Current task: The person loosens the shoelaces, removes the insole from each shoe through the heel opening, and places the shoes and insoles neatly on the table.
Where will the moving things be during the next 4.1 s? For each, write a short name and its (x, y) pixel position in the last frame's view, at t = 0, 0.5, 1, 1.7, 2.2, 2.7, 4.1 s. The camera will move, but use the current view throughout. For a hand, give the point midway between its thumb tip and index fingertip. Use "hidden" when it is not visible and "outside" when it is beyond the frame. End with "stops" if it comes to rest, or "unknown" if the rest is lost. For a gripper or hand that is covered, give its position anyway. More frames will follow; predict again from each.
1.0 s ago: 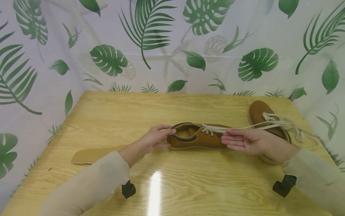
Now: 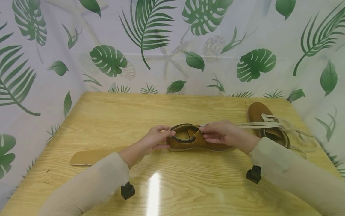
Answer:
cream shoelace: (241, 125) (239, 127) (238, 125) (237, 126) (238, 127) (233, 123) (214, 126)
right hand: (205, 127) (207, 126) (209, 122) (211, 119) (214, 117) (211, 118) (216, 115)

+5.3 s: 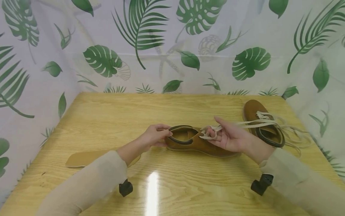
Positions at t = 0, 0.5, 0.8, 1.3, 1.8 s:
cream shoelace: (218, 128) (218, 129) (219, 125) (221, 125) (230, 117)
right hand: (214, 119) (213, 118) (223, 114) (226, 113) (244, 102)

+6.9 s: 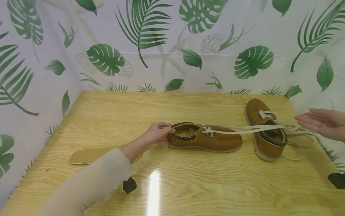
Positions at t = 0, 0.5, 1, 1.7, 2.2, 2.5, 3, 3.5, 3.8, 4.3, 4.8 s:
left hand: (178, 126) (178, 126) (178, 126) (179, 127) (179, 127) (179, 127) (179, 127) (179, 121) (183, 120) (195, 121) (193, 124)

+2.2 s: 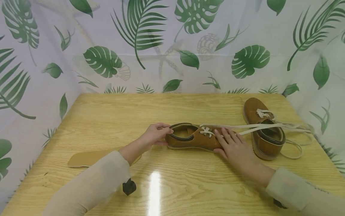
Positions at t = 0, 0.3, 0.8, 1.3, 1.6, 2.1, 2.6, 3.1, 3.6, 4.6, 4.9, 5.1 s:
left hand: (177, 127) (177, 127) (177, 127) (177, 122) (181, 120) (193, 121) (191, 124) (190, 126) (188, 129) (189, 126) stops

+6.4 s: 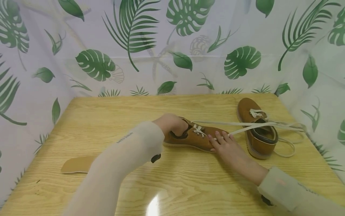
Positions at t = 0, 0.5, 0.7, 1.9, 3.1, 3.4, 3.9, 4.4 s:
left hand: (186, 132) (184, 130) (185, 128) (188, 125) (179, 123) (177, 123) (174, 128) (174, 132)

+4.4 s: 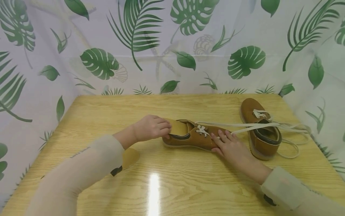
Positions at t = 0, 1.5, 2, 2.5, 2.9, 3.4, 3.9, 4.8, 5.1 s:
tan insole: (179, 128) (177, 128) (175, 128) (172, 127) (169, 126) (166, 125) (158, 122) (132, 120) (122, 128)
left hand: (176, 131) (172, 128) (168, 127) (163, 126) (157, 126) (151, 124) (140, 122) (113, 124) (105, 126)

